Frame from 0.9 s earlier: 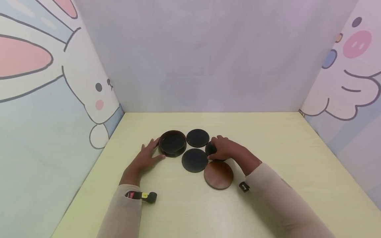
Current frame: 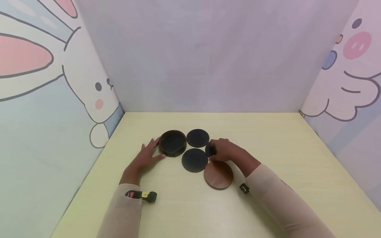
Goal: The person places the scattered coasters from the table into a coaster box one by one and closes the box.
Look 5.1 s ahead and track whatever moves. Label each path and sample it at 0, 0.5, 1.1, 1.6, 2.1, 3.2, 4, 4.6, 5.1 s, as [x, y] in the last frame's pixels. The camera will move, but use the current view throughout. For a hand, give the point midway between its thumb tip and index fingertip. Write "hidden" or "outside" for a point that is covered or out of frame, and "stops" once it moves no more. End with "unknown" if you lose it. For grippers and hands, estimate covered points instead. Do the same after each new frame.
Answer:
round black coaster: [214, 150] [215, 150] [216, 149] [216, 147] [216, 145] [205, 139] [193, 137] [180, 138] [174, 141]
right hand: [211, 156] [212, 156] [214, 152] [214, 150] [212, 148] [200, 142] [188, 141] [175, 140] [169, 143]

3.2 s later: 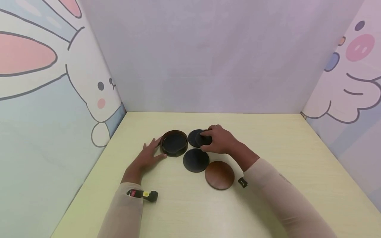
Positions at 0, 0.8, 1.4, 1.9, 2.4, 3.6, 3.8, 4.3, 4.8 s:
round black coaster: [207, 139] [195, 137] [182, 138] [176, 141] stops
right hand: [202, 142] [190, 140] [177, 140] [171, 143] [170, 144] [173, 136] [178, 133] [187, 131] [189, 130]

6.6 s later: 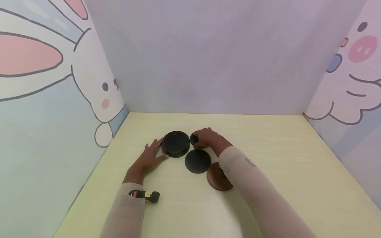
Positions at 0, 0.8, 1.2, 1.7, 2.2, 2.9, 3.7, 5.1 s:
round black coaster: [201, 139] [202, 138] [201, 135] [201, 129] [198, 127] [186, 133] [176, 139] [174, 142]
right hand: [194, 142] [196, 139] [195, 135] [195, 129] [191, 126] [179, 134] [170, 141] [170, 136]

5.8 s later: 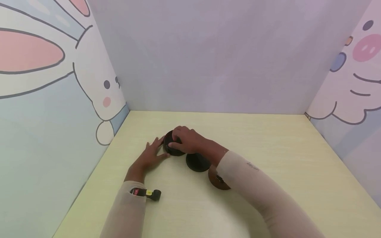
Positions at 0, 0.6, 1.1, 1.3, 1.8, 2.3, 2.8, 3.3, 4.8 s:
round black coaster: [198, 161] [198, 161] [197, 160] [198, 160] [198, 159] [198, 159] [198, 159] [198, 158] [195, 146]
right hand: [173, 145] [187, 165] [194, 163] [194, 162] [192, 166] [193, 167] [193, 166] [193, 165] [190, 151]

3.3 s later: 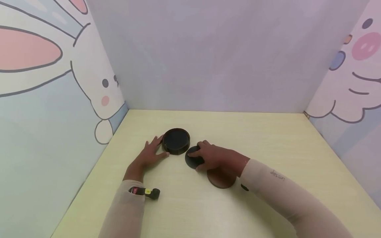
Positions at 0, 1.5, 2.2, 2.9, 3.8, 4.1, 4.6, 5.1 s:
round black coaster: [197, 157] [194, 145] [190, 136] [183, 137] [176, 139] stops
right hand: [192, 164] [189, 150] [183, 139] [176, 139] [171, 140] stops

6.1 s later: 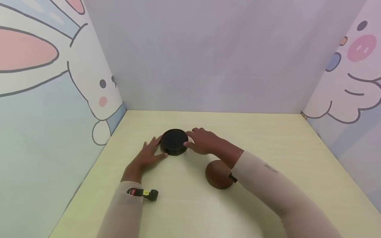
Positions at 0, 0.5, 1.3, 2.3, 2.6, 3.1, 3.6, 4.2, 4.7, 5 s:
round brown wooden lid: [220, 175] [220, 175] [220, 175] [218, 171] [216, 171] [217, 173] [218, 172] [216, 170] [217, 161] [217, 158]
right hand: [185, 140] [198, 149] [215, 175] [217, 185] [218, 186] [218, 184] [218, 183] [214, 180] [214, 167] [214, 163]

